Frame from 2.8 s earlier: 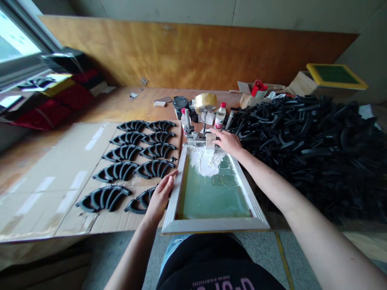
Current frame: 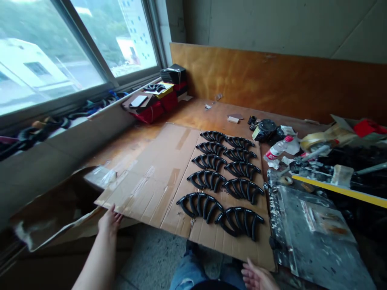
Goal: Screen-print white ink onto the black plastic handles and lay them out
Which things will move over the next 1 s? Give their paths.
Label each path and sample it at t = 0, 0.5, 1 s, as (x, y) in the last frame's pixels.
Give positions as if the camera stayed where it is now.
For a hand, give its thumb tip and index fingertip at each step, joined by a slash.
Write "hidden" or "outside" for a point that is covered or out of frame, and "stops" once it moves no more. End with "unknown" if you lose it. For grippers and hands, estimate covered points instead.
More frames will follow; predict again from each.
large flat cardboard sheet: (184, 185) (174, 183) (157, 173)
curved black plastic handle: (225, 224) (219, 221) (206, 183)
left hand: (119, 208)/(121, 205) (102, 205)/(94, 212) unknown
right hand: (246, 262)/(245, 268) (239, 254)/(238, 261) (227, 198)/(228, 198)

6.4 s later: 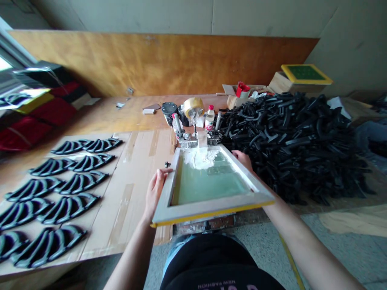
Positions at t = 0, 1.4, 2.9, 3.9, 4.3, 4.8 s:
screen printing frame with green mesh: (209, 180) (207, 187) (192, 148) (207, 187) stops
small wooden squeegee: (203, 139) (199, 148) (204, 137) (204, 137) (204, 155) (203, 165)
left hand: (162, 170)/(171, 172) (178, 184)/(174, 178) (161, 190)/(158, 196) (170, 179)/(175, 177) (181, 187)/(177, 182) (180, 187)/(177, 182)
right hand: (232, 153)/(227, 152) (201, 155)/(195, 143) (239, 164)/(238, 158) (226, 151)/(224, 149) (204, 158)/(202, 158) (207, 172)/(205, 174)

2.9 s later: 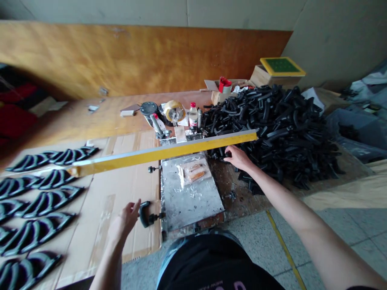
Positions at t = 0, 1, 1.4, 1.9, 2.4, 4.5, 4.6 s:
screen printing frame with green mesh: (175, 150) (194, 188) (195, 187) (194, 186) hidden (194, 188) (195, 188)
small wooden squeegee: (180, 134) (180, 134) (182, 158) (178, 169) (178, 145) (174, 143) (174, 143)
curved black plastic handle: (228, 153) hidden hidden hidden hidden (129, 218) (129, 218)
left hand: (143, 199)/(142, 205) (149, 187)/(157, 183) (165, 192)/(162, 187) (164, 193)/(162, 187) unknown
right hand: (225, 161)/(223, 155) (210, 150)/(209, 148) (189, 159)/(187, 159) (192, 173)/(190, 176) (192, 143)/(188, 133) (211, 153)/(209, 149) (209, 149)/(208, 142)

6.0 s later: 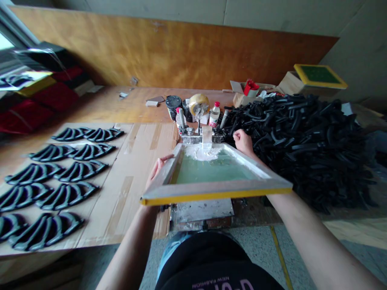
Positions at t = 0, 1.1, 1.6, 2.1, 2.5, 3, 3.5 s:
screen printing frame with green mesh: (210, 169) (201, 151) (209, 150) (209, 187) (206, 184) (206, 184) (209, 187)
small wooden squeegee: (207, 135) (207, 135) (207, 135) (207, 135) (206, 155) (203, 166) (207, 140)
right hand: (233, 138)/(231, 135) (235, 156)/(236, 151) (209, 172)/(213, 161) (229, 151)/(228, 148) (206, 159)/(203, 158) (206, 172)/(204, 173) (214, 140)/(212, 130)

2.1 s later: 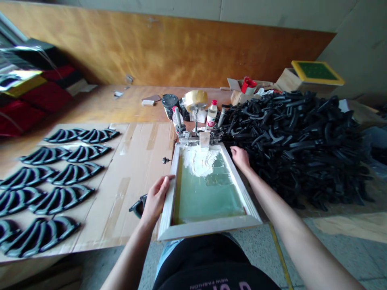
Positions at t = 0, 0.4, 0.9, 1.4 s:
small wooden squeegee: (204, 139) (202, 156) (200, 167) (203, 140)
left hand: (170, 179)/(174, 176) (178, 186)/(175, 179) (178, 186)/(175, 179) (166, 175)/(171, 171)
right hand: (226, 150)/(226, 146) (204, 158)/(201, 157) (203, 171)/(202, 172) (211, 139)/(209, 129)

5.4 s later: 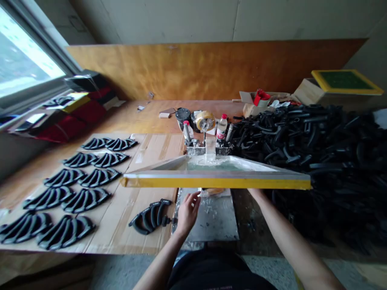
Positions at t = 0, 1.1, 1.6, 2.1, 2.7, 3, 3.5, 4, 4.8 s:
screen printing frame with green mesh: (213, 171) (213, 171) (213, 171) (213, 171) (202, 172) (198, 171) (201, 171) (208, 170) (208, 192)
curved black plastic handle: hidden hidden hidden hidden (209, 182) (245, 187) (249, 205) hidden hidden
left hand: (197, 196)/(199, 193) (201, 198)/(203, 190) (201, 199)/(203, 190) (188, 192)/(189, 188) (171, 168)/(173, 160) (170, 167)/(173, 160) (168, 167)/(171, 167) (165, 163)/(172, 163) unknown
right hand: (235, 173)/(232, 170) (199, 180)/(198, 182) unknown

